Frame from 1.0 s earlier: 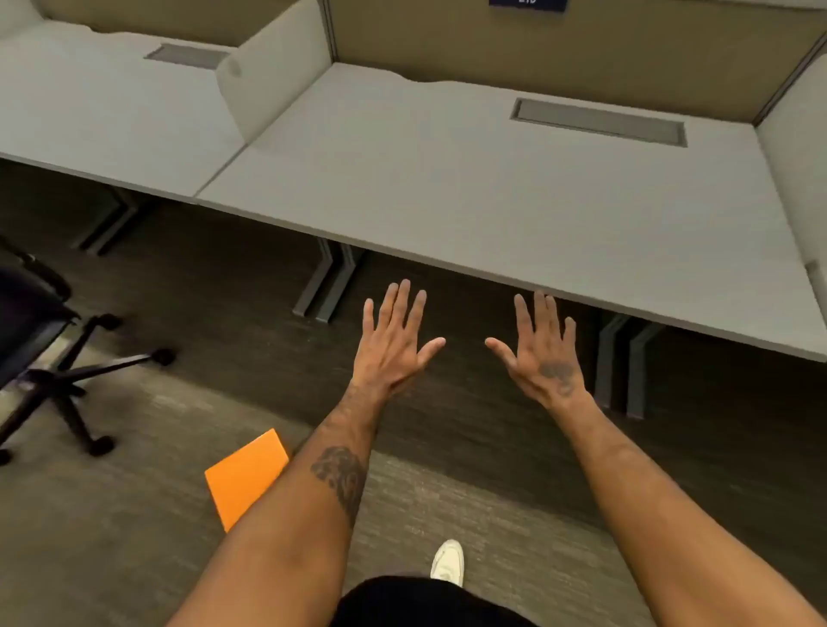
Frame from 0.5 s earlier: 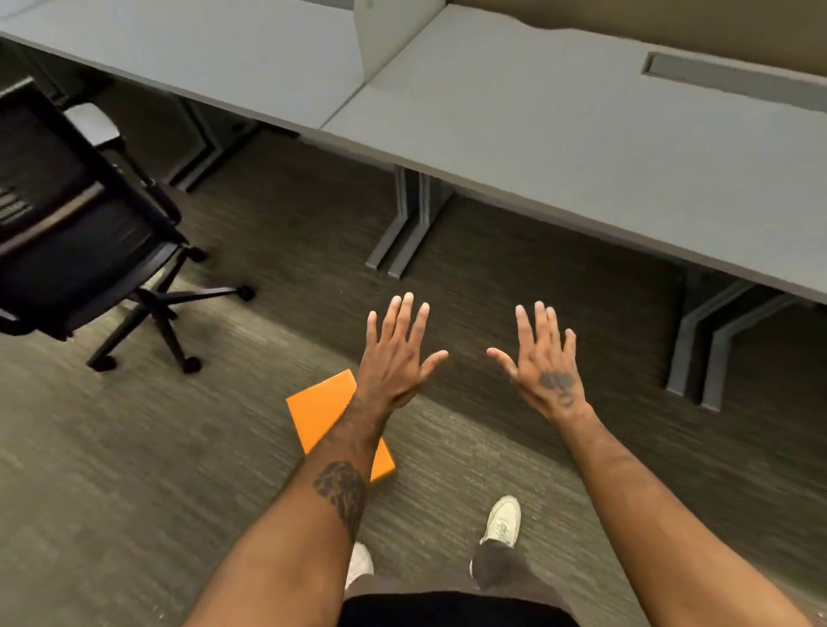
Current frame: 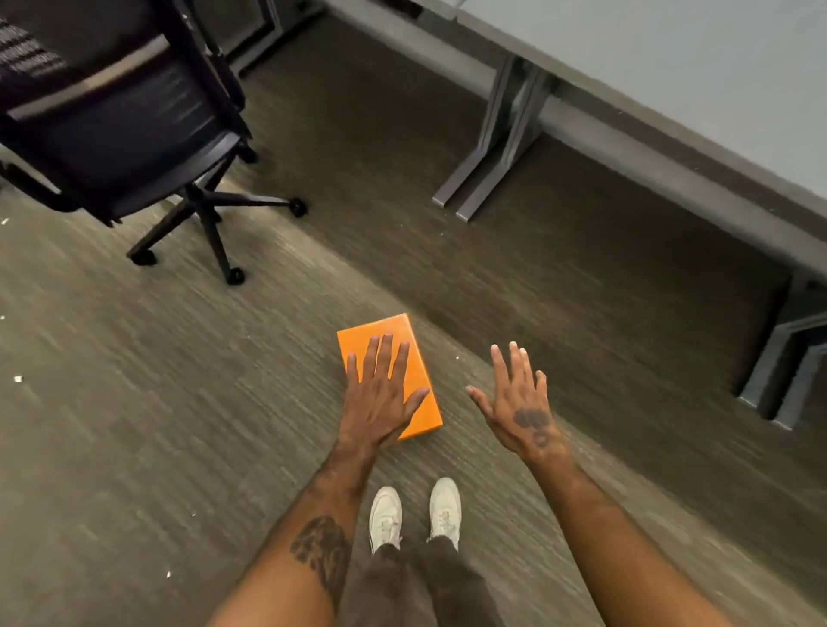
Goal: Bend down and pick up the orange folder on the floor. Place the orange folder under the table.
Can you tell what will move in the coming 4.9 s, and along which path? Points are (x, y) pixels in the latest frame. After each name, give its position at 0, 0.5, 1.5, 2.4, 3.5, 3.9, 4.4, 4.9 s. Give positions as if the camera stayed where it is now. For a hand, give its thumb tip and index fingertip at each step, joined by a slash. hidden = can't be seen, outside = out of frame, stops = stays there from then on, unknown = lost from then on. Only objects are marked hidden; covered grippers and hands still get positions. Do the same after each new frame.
orange folder: (390, 378) (390, 378) (387, 376) (450, 296) (486, 245) (499, 231) (498, 228) (514, 203)
left hand: (426, 388)/(403, 340) (395, 409)/(376, 384) (377, 401)/(356, 398) (421, 307)/(408, 291) (459, 249)/(455, 239) (473, 234)/(470, 225) (467, 246)/(463, 231) (481, 222)/(481, 210)
right hand: (470, 385)/(496, 350) (417, 402)/(432, 377) (418, 389)/(430, 384) (472, 326)/(483, 330) (498, 272)/(504, 276) (511, 255)/(512, 258) (498, 263)/(505, 269) (516, 239)/(520, 238)

